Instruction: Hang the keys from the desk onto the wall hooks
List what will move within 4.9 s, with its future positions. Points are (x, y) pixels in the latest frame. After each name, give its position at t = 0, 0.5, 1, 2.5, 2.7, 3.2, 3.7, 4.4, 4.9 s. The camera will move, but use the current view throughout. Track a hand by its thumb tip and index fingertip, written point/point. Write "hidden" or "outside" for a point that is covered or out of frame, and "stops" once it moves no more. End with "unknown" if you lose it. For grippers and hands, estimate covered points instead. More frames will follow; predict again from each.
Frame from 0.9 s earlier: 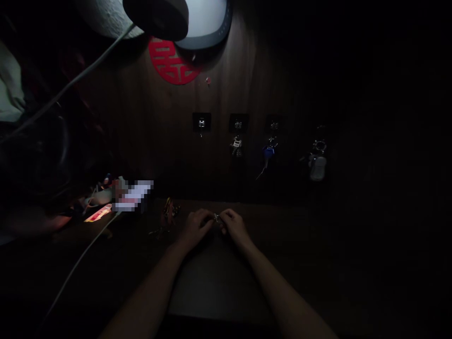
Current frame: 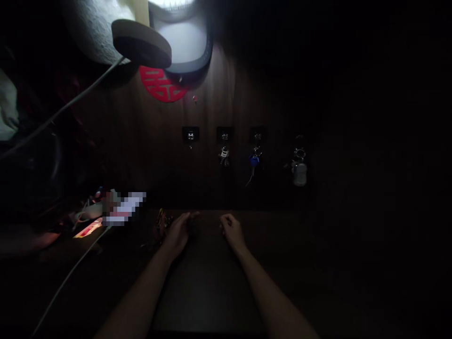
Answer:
small silver key set: (192, 221) (198, 191) (221, 150) (218, 155) stops
key bunch with colorful cords: (160, 227) (160, 227) (160, 227) (160, 227) (160, 227) (160, 227) (158, 227) (202, 229) (194, 238)
left hand: (190, 214)/(194, 214) (196, 185)/(199, 183) (220, 147)/(220, 144) (216, 204)/(217, 200) (208, 226)/(212, 221) (181, 242)/(188, 236) (157, 229)/(156, 221) (201, 246)/(212, 239) (163, 232)/(172, 226)

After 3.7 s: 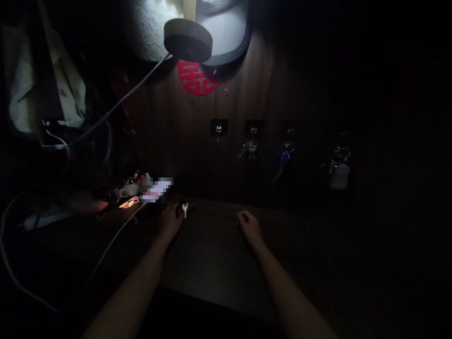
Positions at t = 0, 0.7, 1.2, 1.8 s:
key bunch with colorful cords: (184, 209) (226, 216) (217, 223) (218, 224)
left hand: (182, 212)/(181, 205) (221, 233)/(232, 229) (187, 215)/(195, 211) (202, 218)/(211, 208)
right hand: (238, 214)/(236, 218) (237, 213)/(235, 213) (239, 216)/(233, 213) (229, 222)/(225, 220)

